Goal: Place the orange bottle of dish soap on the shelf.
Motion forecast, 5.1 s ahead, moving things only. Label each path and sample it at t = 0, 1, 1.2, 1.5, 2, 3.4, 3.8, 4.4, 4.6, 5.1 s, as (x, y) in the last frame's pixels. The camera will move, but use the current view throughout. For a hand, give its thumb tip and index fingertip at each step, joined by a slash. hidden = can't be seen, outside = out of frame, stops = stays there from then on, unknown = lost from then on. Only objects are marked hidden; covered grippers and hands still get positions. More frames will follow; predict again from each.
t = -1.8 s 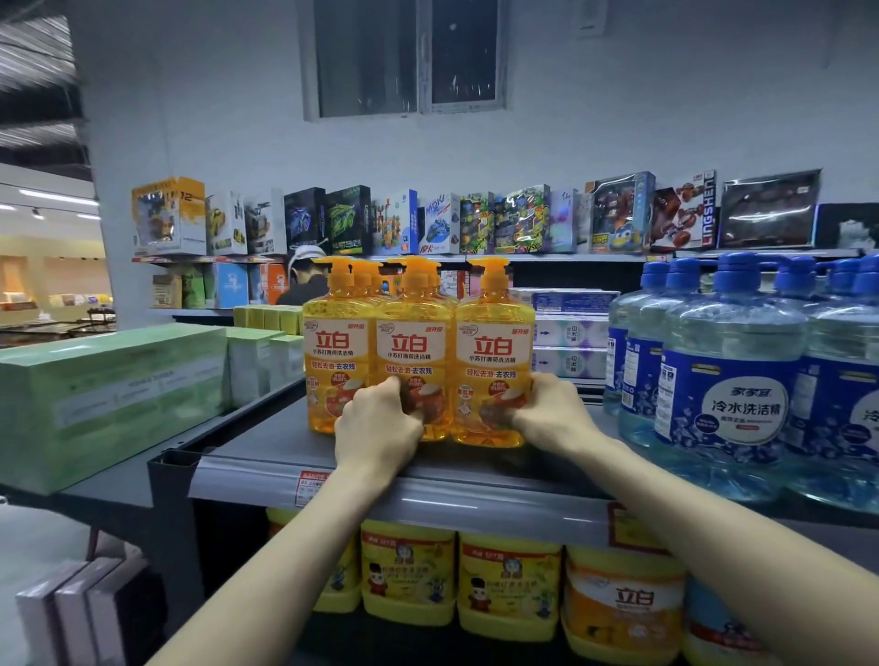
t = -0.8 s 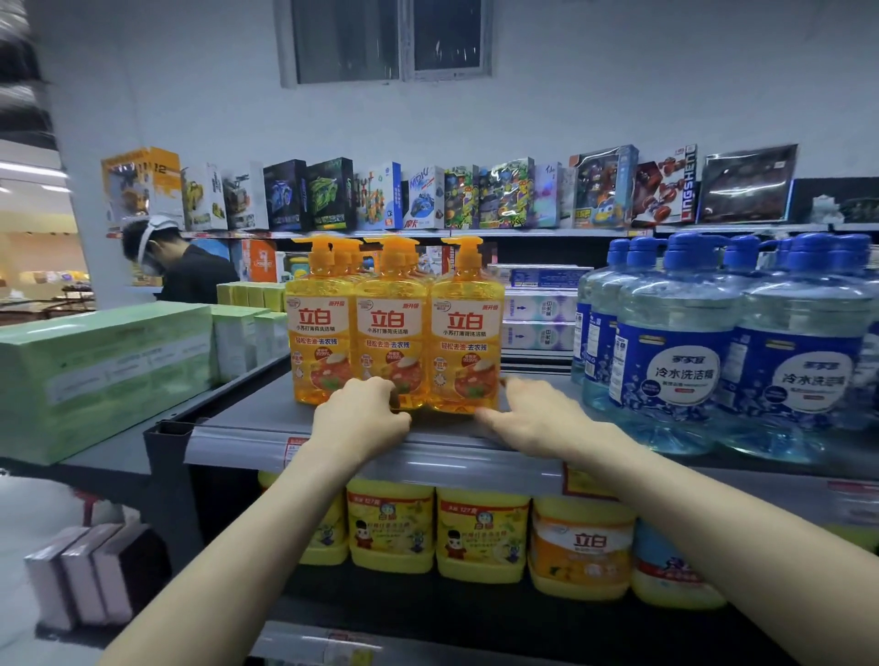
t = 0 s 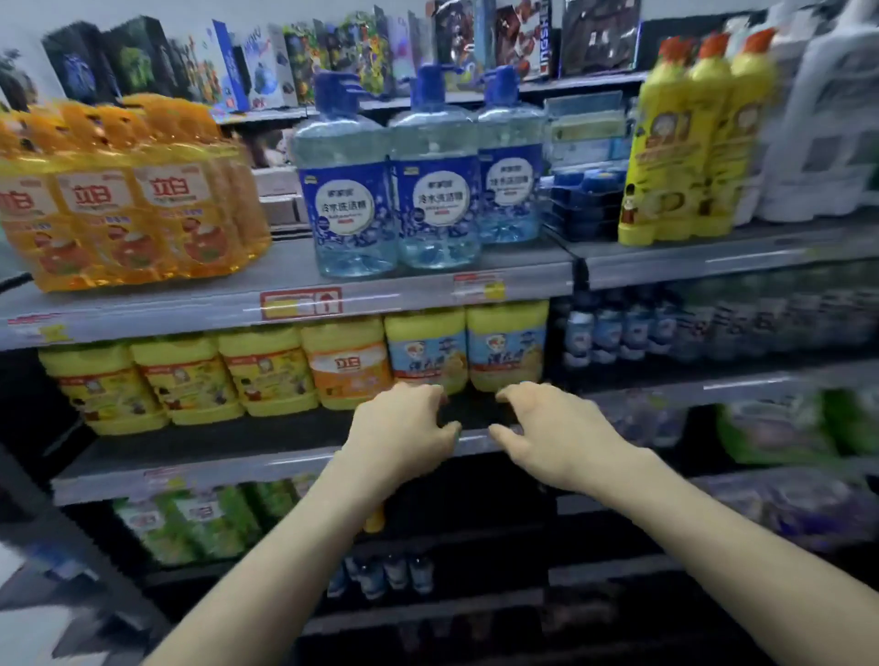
left hand: (465, 418)/(448, 402) outside/(827, 653) outside outside outside outside outside outside outside outside
right hand: (485, 421)/(497, 394) outside outside outside outside outside outside outside outside outside

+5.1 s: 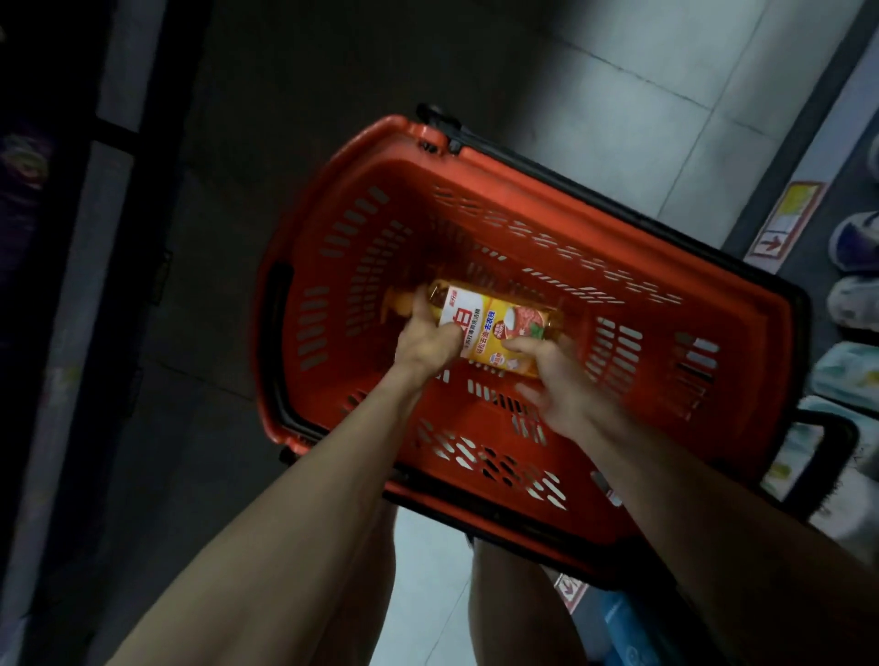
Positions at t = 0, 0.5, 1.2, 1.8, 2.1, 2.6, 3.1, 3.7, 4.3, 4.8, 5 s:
orange dish soap pump bottle: (483, 327) (535, 371) hidden hidden hidden hidden hidden hidden hidden hidden hidden
left hand: (454, 336)/(430, 285) (473, 415)/(415, 271) unknown
right hand: (496, 347)/(518, 330) (575, 417)/(635, 375) unknown

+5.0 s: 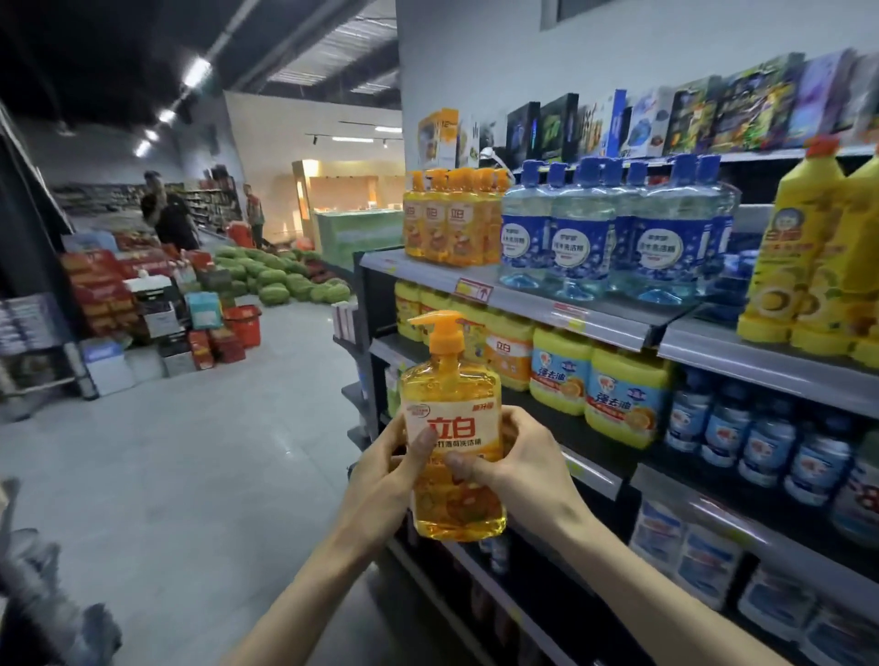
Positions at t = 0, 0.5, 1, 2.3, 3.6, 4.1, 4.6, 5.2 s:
orange dish soap pump bottle: (453, 439) (416, 353) (435, 271) (401, 219) stops
left hand: (429, 422)/(437, 403) (394, 333)/(405, 324) (420, 259)/(428, 248) (384, 209)/(391, 197) (388, 229)/(397, 216) (384, 221)/(402, 220) (386, 226)/(396, 226) (388, 242)/(396, 226)
right hand: (440, 454)/(472, 412) (400, 359)/(432, 332) (423, 272)/(445, 256) (387, 225)/(404, 212) (393, 233)/(408, 225) (399, 239)/(409, 229) (391, 240)/(408, 233) (400, 242)/(423, 238)

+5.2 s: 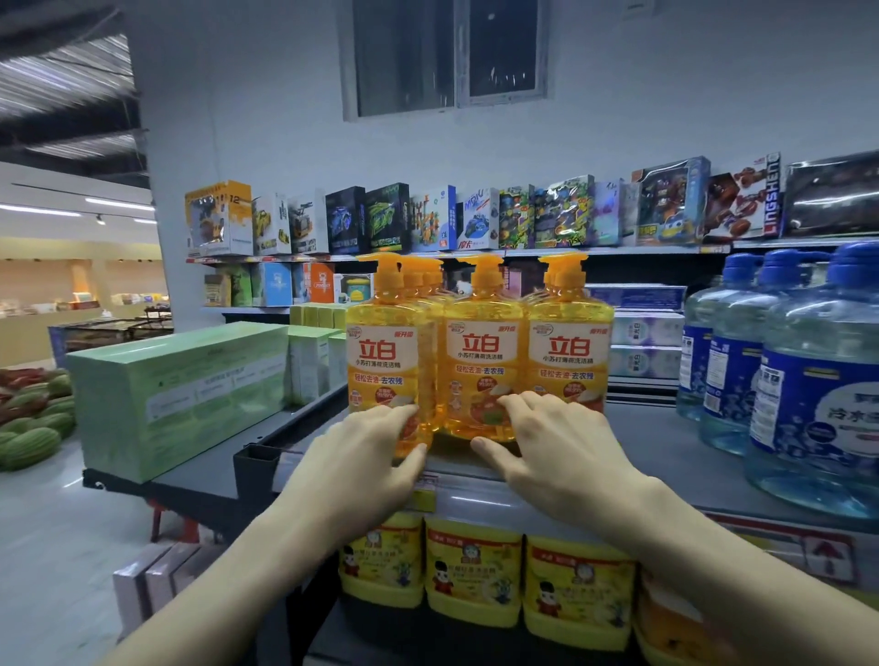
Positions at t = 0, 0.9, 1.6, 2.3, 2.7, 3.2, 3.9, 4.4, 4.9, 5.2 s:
left hand: (428, 437)/(421, 387) (497, 433)/(485, 433) (508, 436)/(483, 429) (763, 484)/(702, 437) (876, 491)/(785, 441) outside/(814, 428) outside/(769, 438) outside/(784, 445) outside/(802, 473) outside
right hand: (470, 433)/(497, 405) (559, 414)/(575, 421) (565, 420)/(583, 420) (825, 509)/(791, 465) outside outside outside outside outside outside

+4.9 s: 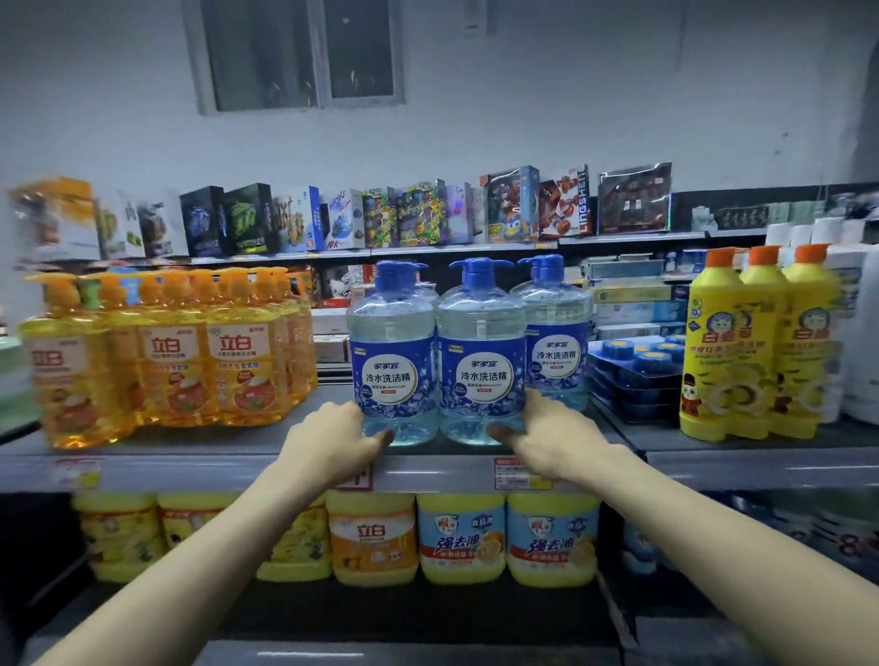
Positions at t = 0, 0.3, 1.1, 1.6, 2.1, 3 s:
left hand: (400, 426)/(368, 420) (449, 419)/(419, 431) (499, 405)/(426, 345) (484, 424)/(451, 397) (419, 520)/(410, 486) (125, 651)/outside
right hand: (486, 426)/(520, 408) (529, 410)/(560, 416) (553, 384)/(573, 380) (550, 408)/(577, 414) (463, 536)/(479, 502) (219, 636)/(247, 638)

